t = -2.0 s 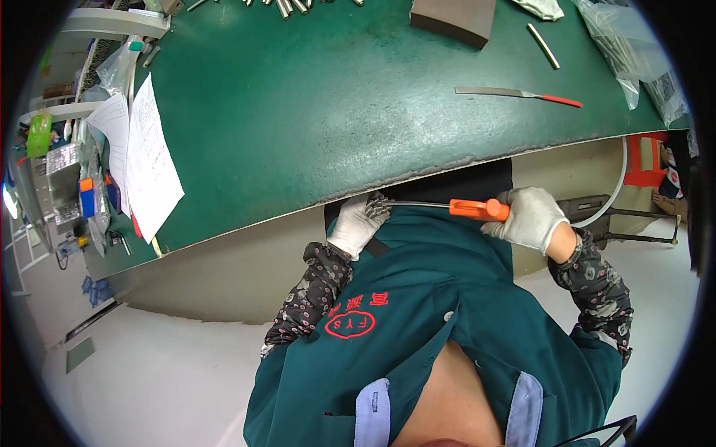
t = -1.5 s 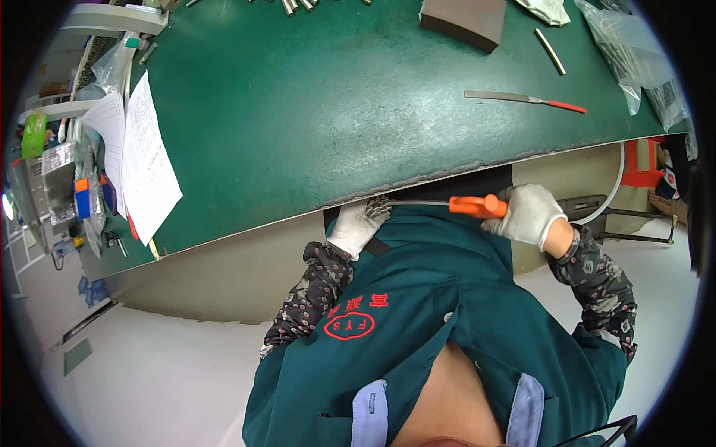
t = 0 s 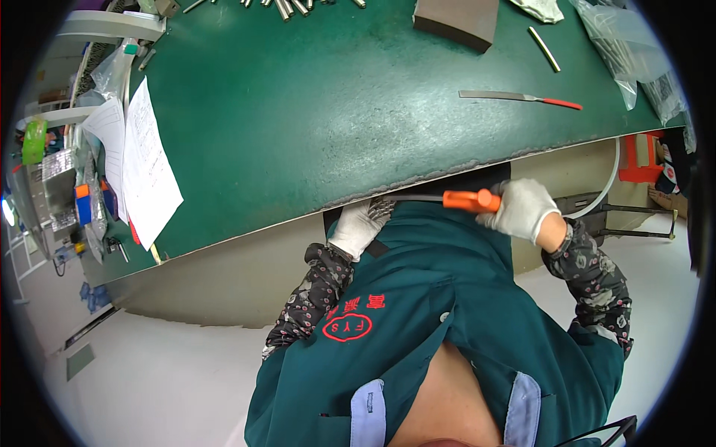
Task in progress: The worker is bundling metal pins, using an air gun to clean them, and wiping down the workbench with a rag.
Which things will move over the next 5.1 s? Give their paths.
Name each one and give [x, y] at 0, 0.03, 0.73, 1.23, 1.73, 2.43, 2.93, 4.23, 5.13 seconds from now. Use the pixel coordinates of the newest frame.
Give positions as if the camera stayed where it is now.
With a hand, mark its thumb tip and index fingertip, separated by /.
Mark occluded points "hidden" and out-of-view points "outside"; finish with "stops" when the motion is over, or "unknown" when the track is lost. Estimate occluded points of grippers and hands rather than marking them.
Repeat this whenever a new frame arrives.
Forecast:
orange air blow gun: [475, 201] [474, 206] [589, 55] outside stops
bundle of metal pins: [381, 208] [380, 207] [370, 206] [359, 168] [361, 63] [355, 67] [354, 62] [350, 63] [362, 59]
brown sanding block: [455, 21] [455, 21] [455, 21] [455, 21] [455, 21] [455, 21] [455, 21] [382, 30] outside
left hand: [385, 209]/[387, 198] [388, 210]/[389, 200] [380, 214]/[379, 199] [387, 201]/[380, 136] [383, 82]/[360, 40] [388, 87]/[366, 33] [383, 74]/[342, 14] [371, 55]/[337, 19] [389, 82]/[347, 20]
right hand: [480, 219]/[491, 200] [480, 221]/[491, 202] [585, 87]/[574, 69] outside [366, 77]/[368, 48] [366, 83]/[371, 57] [376, 69]/[374, 48] [393, 72]/[352, 13] [411, 16]/outside

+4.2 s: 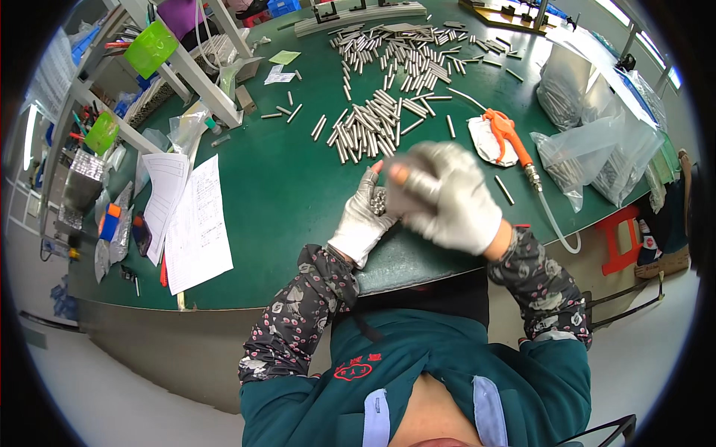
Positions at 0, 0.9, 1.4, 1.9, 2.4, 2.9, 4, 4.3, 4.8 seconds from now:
brown sanding block: [409, 188] [427, 149] [417, 166] [410, 166] [415, 168] [414, 173] [458, 163] stops
left hand: [396, 198]/[374, 164] [404, 219]/[381, 167] [399, 219]/[378, 162] [398, 212]/[362, 152] [401, 212]/[358, 153] [402, 217]/[369, 156] [399, 220]/[370, 158] [397, 219]/[369, 158] [396, 217]/[386, 165]
right hand: [411, 215]/[394, 174] [426, 174]/[419, 130] [421, 187]/[406, 144] [413, 184]/[403, 145] [415, 188]/[406, 151] [413, 191]/[412, 159] [399, 189]/[400, 185] [399, 191]/[399, 187] [401, 182]/[404, 179]

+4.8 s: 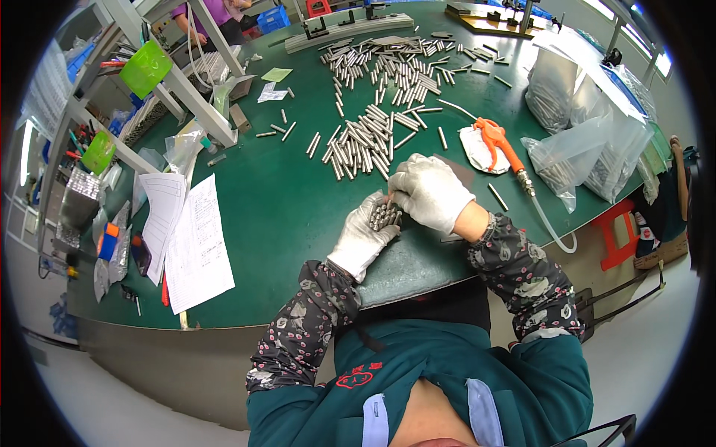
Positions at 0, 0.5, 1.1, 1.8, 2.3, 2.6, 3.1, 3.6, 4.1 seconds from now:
brown sanding block: [452, 175] [437, 173] [427, 179] [394, 205] [436, 184] [434, 175] [446, 180] [454, 183] [454, 183]
left hand: [393, 230]/[382, 180] [396, 232]/[389, 196] [397, 230]/[393, 198] [400, 227]/[392, 194] [396, 229]/[388, 195] [396, 232]/[388, 194] [396, 233]/[385, 188] [390, 234]/[361, 179] [394, 241]/[380, 192]
right hand: [396, 196]/[399, 193] [434, 201]/[430, 160] [426, 208]/[411, 168] [401, 232]/[375, 199] [432, 212]/[429, 172] [429, 204]/[422, 162] [435, 202]/[441, 164] [377, 236]/[371, 207] [377, 238]/[375, 209]

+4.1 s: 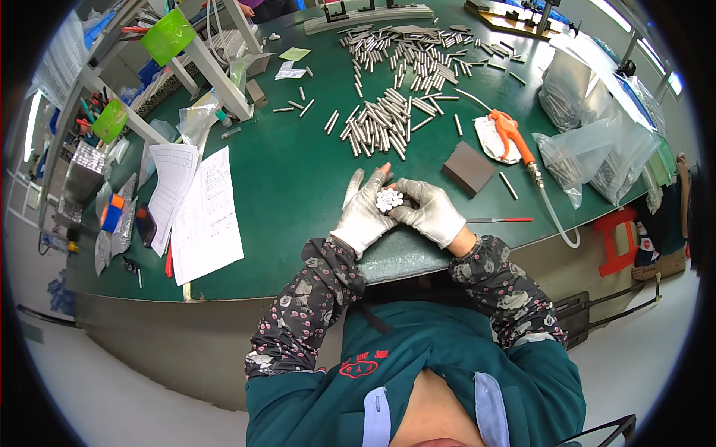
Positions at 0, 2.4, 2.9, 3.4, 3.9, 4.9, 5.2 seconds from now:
brown sanding block: [468, 169] [439, 141] [441, 143] [451, 162] [451, 162] [407, 187] [409, 189]
left hand: [406, 221]/[395, 172] [404, 220]/[405, 197] [399, 219]/[398, 194] [401, 215]/[394, 183] [413, 210]/[395, 163] [409, 197]/[390, 155] [405, 200]/[381, 158]
right hand: [391, 216]/[390, 188] [419, 179]/[415, 154] [422, 176]/[424, 159] [424, 192]/[421, 159] [396, 205]/[395, 184] [421, 197]/[413, 167] [423, 197]/[416, 170]

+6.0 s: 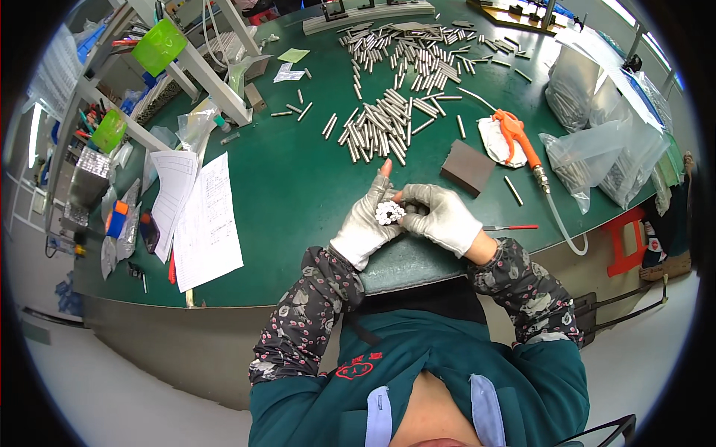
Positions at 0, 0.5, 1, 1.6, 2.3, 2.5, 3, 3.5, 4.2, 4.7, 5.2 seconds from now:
left hand: [409, 227]/[383, 160] [407, 226]/[380, 162] [408, 226]/[380, 161] [409, 219]/[377, 158] [407, 231]/[385, 163] [410, 229]/[387, 162] [408, 229]/[387, 162] [407, 233]/[386, 163] [406, 231]/[388, 163] [407, 231]/[387, 162] [387, 204]/[382, 173]
right hand: [401, 221]/[395, 202] [398, 218]/[393, 200] [399, 219]/[393, 202] [394, 207]/[392, 192] [402, 196]/[400, 199] stops

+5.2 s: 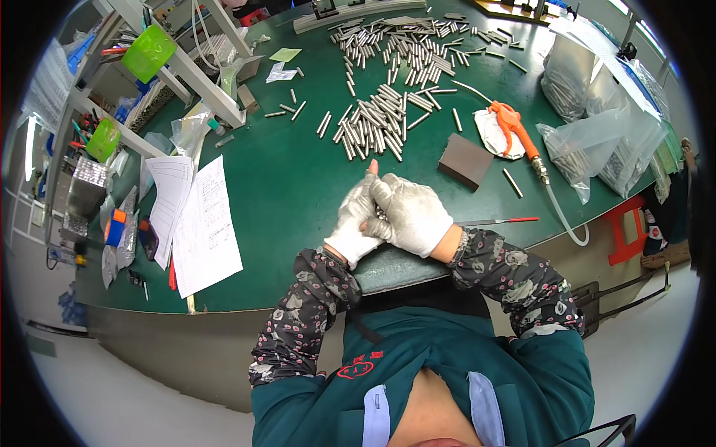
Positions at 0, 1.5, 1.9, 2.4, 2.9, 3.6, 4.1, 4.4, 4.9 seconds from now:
bundle of metal pins: [379, 215] [472, 306] [468, 304] [470, 300] [476, 300] [442, 256] [406, 212] hidden hidden
single metal pin: hidden hidden hidden hidden hidden hidden [385, 230] [373, 205] [380, 215]
left hand: [386, 200]/[380, 169] [316, 191]/[309, 164] [310, 196]/[305, 171] [311, 197]/[305, 171] [317, 197]/[313, 172] [345, 205]/[341, 178] [383, 234]/[378, 211] [372, 214]/[365, 207] [386, 215]/[387, 202]
right hand: [361, 225]/[376, 192] [470, 292]/[465, 299] [469, 289]/[464, 293] [468, 288]/[465, 292] [473, 288]/[469, 295] [398, 196]/[405, 193] [405, 185]/[409, 183] [413, 189]/[419, 189] [405, 209]/[411, 205]

